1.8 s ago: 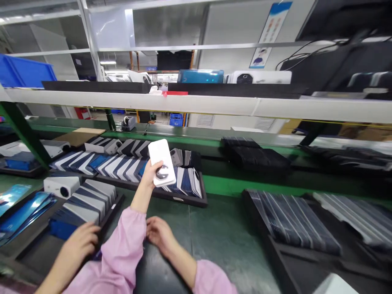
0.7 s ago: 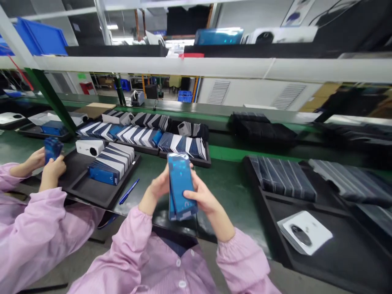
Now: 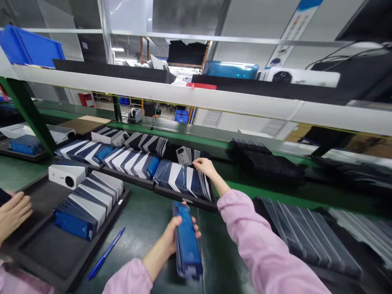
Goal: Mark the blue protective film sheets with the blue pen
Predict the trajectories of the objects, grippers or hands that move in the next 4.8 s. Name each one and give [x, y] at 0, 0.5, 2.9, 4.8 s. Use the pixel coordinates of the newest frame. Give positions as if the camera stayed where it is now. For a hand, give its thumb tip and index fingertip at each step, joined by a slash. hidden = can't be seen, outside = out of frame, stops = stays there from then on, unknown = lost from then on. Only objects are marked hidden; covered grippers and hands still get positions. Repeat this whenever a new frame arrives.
stack of white phone back covers with blue film: [187, 242] [191, 228] hidden [174, 213]
blue pen: [106, 254] [106, 254] [220, 261] hidden
left hand: [179, 217]/[193, 217] [191, 233]/[192, 211] unknown

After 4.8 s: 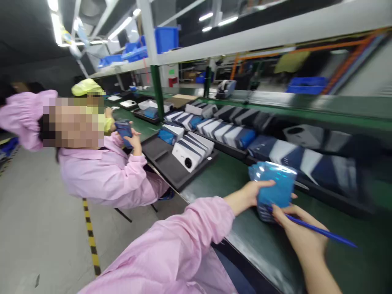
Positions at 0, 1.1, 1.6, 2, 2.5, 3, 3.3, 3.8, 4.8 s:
stack of white phone back covers with blue film: [273, 188] [269, 189] [256, 180] [255, 176] [255, 174] [255, 175] [258, 180] [257, 182] [261, 181]
blue pen: hidden [365, 226] [365, 236] [298, 204] [293, 210] [290, 208] [340, 225] [357, 229] [302, 216]
phone back cover with blue film: hidden [336, 198] [332, 223] [332, 223] [332, 223] [332, 223] [332, 223] hidden hidden
phone back cover with blue film: hidden hidden hidden hidden hidden hidden hidden [320, 213] [328, 218]
left hand: [273, 183]/[291, 184] [268, 174]/[285, 184] [250, 166]/[269, 171] [248, 162]/[270, 168] [242, 159]/[272, 167] [243, 159]/[270, 167] [250, 162]/[270, 167] [255, 163]/[271, 172] [254, 165]/[279, 175]

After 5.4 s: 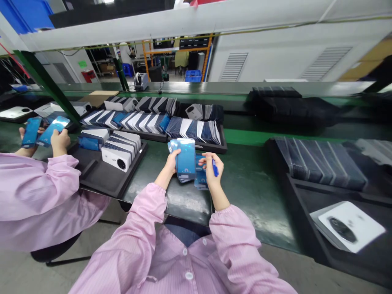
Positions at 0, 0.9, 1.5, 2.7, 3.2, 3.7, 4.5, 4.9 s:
blue pen: [214, 167] [205, 169] [197, 173] [203, 168] [198, 171] [210, 166] [203, 169] [199, 171]
phone back cover with blue film: [186, 158] [205, 167] [205, 167] [205, 167] [205, 167] [205, 167] hidden hidden
phone back cover with blue film: hidden hidden hidden hidden hidden [186, 160] [204, 166] [204, 166]
left hand: [180, 149]/[186, 149] [166, 145]/[184, 145] [166, 145]/[184, 145] [167, 144]/[184, 146] [167, 145]/[184, 146] [178, 150]/[181, 148] [162, 146]/[183, 146] [163, 144]/[183, 145]
right hand: [205, 153]/[201, 156] [185, 164]/[185, 168] [180, 172]/[186, 175] [192, 159]/[186, 163] [181, 169]/[188, 173] [197, 156]/[198, 161] [183, 165]/[187, 170] [181, 171]/[187, 175]

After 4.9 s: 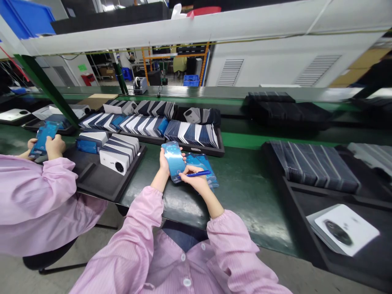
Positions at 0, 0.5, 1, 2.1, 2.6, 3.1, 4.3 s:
blue pen: [197, 174] [211, 170] [217, 168] [198, 173] [200, 170] [216, 165] [199, 174]
phone back cover with blue film: hidden hidden [194, 165] [201, 171] [201, 171] hidden hidden
phone back cover with blue film: hidden hidden hidden hidden [181, 159] [194, 163] [203, 167]
left hand: [162, 147]/[181, 148] [166, 148]/[181, 150] [170, 147]/[176, 148] [169, 152]/[180, 148] [176, 150]/[178, 149] [172, 149]/[178, 149] [160, 148]/[180, 148]
right hand: [179, 174]/[185, 178] [197, 159]/[193, 163] [202, 161]/[208, 163] [181, 173]/[187, 177] [191, 162]/[195, 163] [202, 162]/[210, 163] [180, 175]/[188, 178]

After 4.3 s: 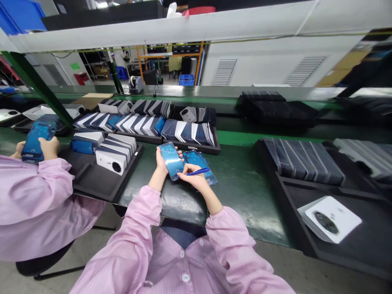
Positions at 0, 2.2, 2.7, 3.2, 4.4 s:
stack of white phone back covers with blue film: [172, 161] [195, 168] [199, 173] [200, 173] [185, 163]
blue pen: [196, 172] [237, 170] stops
left hand: [157, 147]/[177, 147] [196, 161]/[179, 152] [197, 161]/[191, 156] [200, 158]/[197, 152] [195, 170]/[195, 156]
right hand: [177, 174]/[186, 176] [195, 162]/[203, 163] [197, 164]/[201, 164] [195, 165]/[200, 162] [180, 185]/[181, 162]

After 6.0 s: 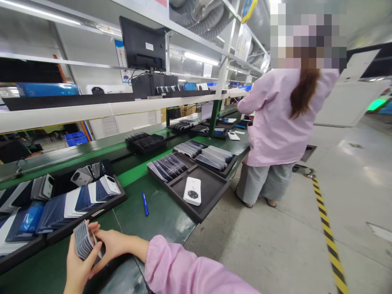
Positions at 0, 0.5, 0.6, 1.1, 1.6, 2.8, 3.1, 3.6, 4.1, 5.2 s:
stack of white phone back covers with blue film: [88, 242] [88, 242] [88, 242] [87, 243] [88, 242] [82, 249] [91, 228] [81, 243] [66, 262] [101, 241]
left hand: [100, 238]/[89, 224] [101, 240]/[88, 225] [101, 240]/[88, 224] [102, 239]/[89, 226] [105, 241]/[89, 226] [86, 238]/[67, 232] [95, 235]/[93, 219] [84, 245]/[86, 224] [35, 257]/[73, 229] [73, 259]/[80, 229]

